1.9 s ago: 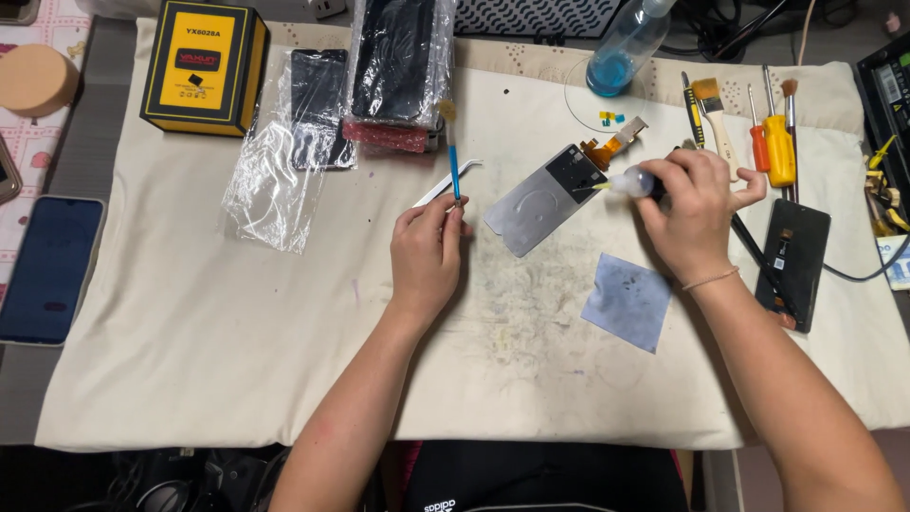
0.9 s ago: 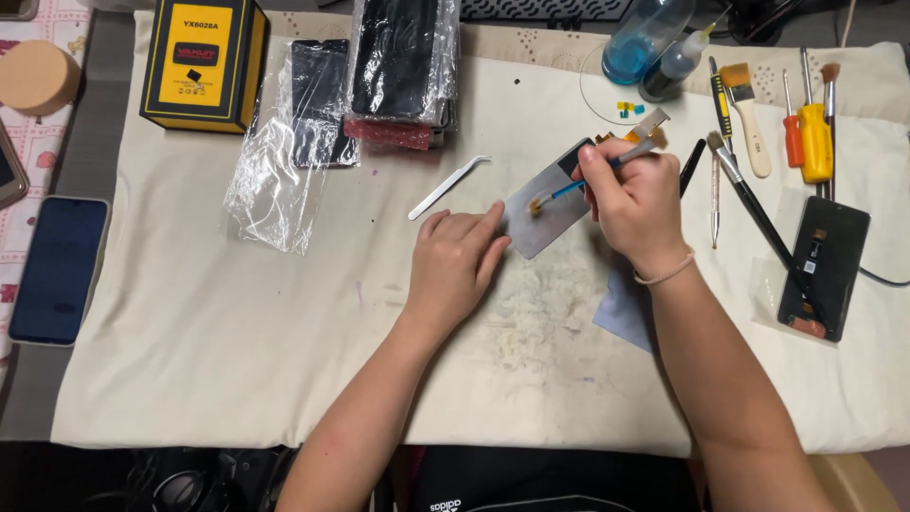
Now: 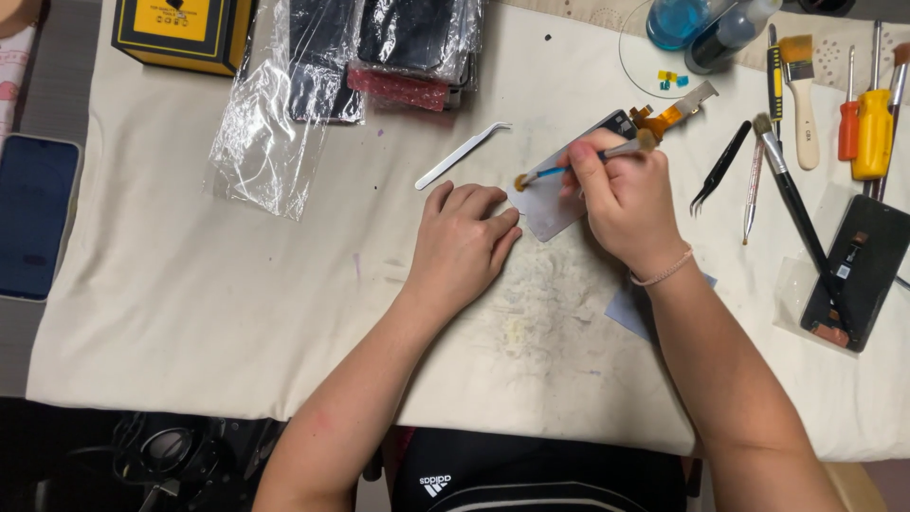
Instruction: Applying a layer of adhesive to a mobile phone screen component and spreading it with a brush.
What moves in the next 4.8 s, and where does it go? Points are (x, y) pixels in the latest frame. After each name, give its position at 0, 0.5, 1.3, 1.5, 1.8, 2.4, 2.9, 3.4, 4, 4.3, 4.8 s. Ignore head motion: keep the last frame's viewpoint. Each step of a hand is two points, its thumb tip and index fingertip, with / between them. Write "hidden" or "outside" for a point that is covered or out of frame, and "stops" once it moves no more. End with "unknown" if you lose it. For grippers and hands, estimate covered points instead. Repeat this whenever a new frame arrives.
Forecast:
blue double-ended brush: (583, 162) (599, 152) (655, 122) (653, 127) (666, 122) (651, 137) (651, 143) (644, 151) (601, 182) stops
right hand: (578, 137)/(563, 172) (597, 123)/(581, 157) (656, 95)/(629, 142) (655, 96)/(629, 142) (662, 99)/(642, 143) (651, 114)/(632, 154) (636, 117)/(630, 164) (627, 121)/(625, 169) (590, 155)/(583, 193) (587, 156)/(590, 202) (584, 154)/(588, 204)

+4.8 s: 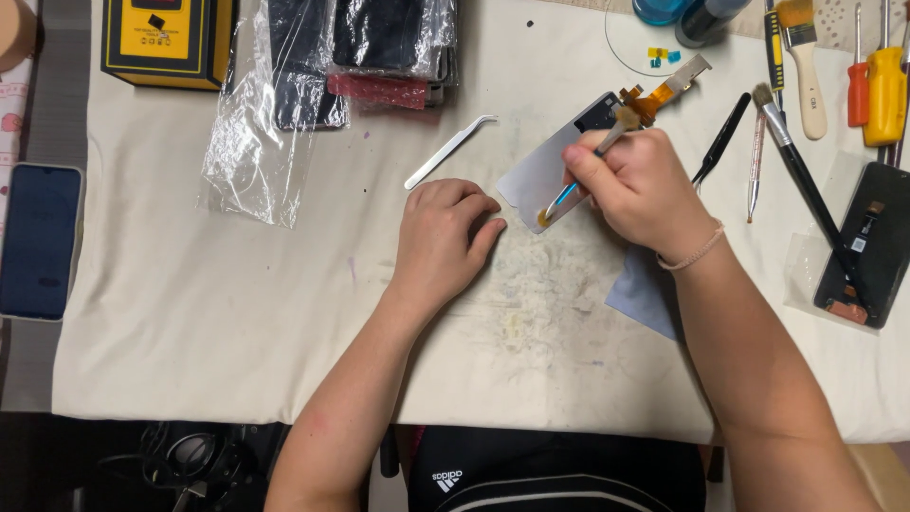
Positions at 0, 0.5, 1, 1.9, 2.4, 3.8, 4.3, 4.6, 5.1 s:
blue double-ended brush: (586, 169) (616, 147) (672, 91) (698, 101) (683, 111) (736, 136) (703, 147) (702, 140) (695, 151)
silver-backed phone screen with orange flex cable: (560, 162) (560, 162) (588, 179) stops
left hand: (498, 222)/(495, 208) (503, 225)/(506, 207) (506, 228)/(509, 201) (523, 257)/(527, 215) stops
right hand: (565, 142)/(574, 194) (608, 118)/(603, 165) (675, 58)/(646, 106) (692, 73)/(666, 124) (688, 80)/(659, 121) (735, 106)/(703, 148) (702, 118)/(679, 161) (700, 112)/(677, 154) (689, 123)/(675, 169)

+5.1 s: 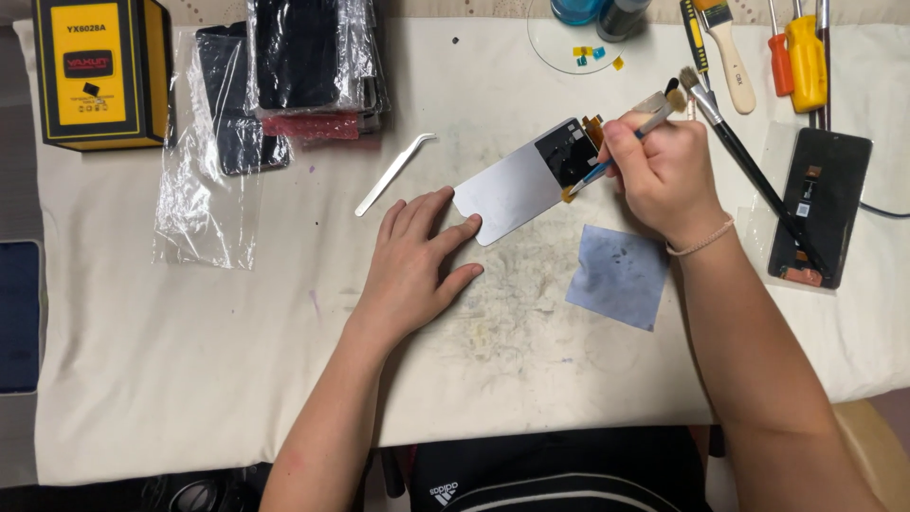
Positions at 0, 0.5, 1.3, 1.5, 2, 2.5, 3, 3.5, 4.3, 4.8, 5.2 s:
blue double-ended brush: (621, 146) (637, 136) (640, 112) (572, 158) (611, 190) (646, 303) stops
long black-handled brush: (754, 172) (754, 172) (754, 172) (754, 172) (754, 172) (748, 170) (704, 239) (615, 206) (598, 222) (613, 232) (627, 229)
silver-backed phone screen with orange flex cable: (528, 181) (531, 181) (530, 183) (528, 183) (528, 183) (527, 188) (504, 175) (502, 171) (512, 158) stops
left hand: (481, 268)/(478, 221) (480, 268)/(477, 223) (474, 251)/(466, 217) (474, 251)/(466, 218) (475, 257)/(466, 211) (495, 306)/(493, 231) (500, 309)/(500, 237) (494, 301)/(494, 234) (497, 306)/(498, 232) (507, 330)/(497, 228) (510, 334)/(499, 229)
right hand: (614, 119)/(610, 164) (634, 105)/(617, 148) (633, 91)/(614, 119) (573, 135)/(559, 163) (588, 157)/(598, 201) (771, 207)/(790, 200) (716, 241)/(687, 212) (630, 215)/(603, 196) (614, 225)/(597, 222) (622, 227)/(604, 227) (642, 229)/(617, 225)

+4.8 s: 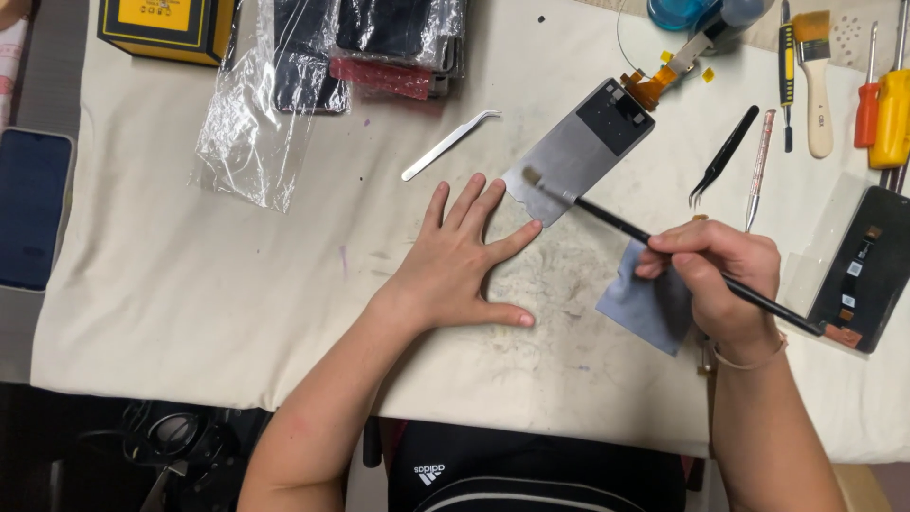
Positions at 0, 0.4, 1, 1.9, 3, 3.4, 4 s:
long black-handled brush: (668, 250) (683, 250) (711, 254) (730, 264) (739, 203) (720, 208) (709, 198)
right hand: (674, 248)/(654, 244) (694, 253)/(669, 244) (715, 258)/(695, 247) (744, 256)/(718, 244) (750, 205)/(726, 194) (734, 210)/(709, 203) (713, 193)/(690, 189)

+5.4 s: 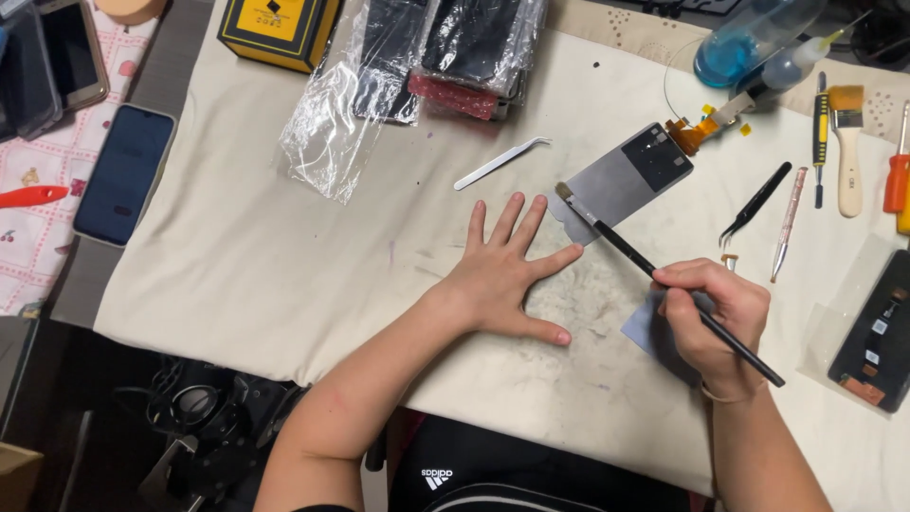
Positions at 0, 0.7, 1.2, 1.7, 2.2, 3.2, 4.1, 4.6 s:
long black-handled brush: (668, 283) (685, 290) (716, 288) (758, 295) (735, 297) (764, 272) (781, 261) (731, 243)
right hand: (677, 286)/(660, 281) (688, 293)/(668, 293) (714, 294)/(690, 291) (749, 300)/(726, 288) (777, 297)/(753, 280) (800, 289)/(774, 271) (784, 264)/(760, 253) (754, 244)/(740, 233)

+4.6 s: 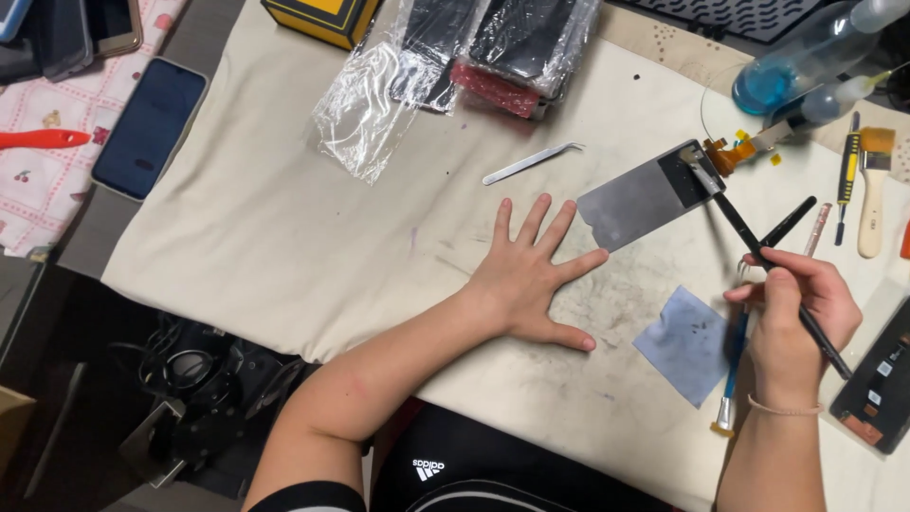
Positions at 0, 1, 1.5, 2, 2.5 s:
long black-handled brush: (769, 266) (798, 278) (849, 345) (864, 315) (864, 315)
left hand: (593, 352)/(606, 253) (593, 347)/(608, 252) (600, 315)/(614, 249) outside (643, 302)/(649, 240)
right hand: (776, 272)/(763, 260) (790, 284)/(772, 269) (831, 348)/(839, 326) (771, 237)/(790, 192) (702, 211)/(687, 171)

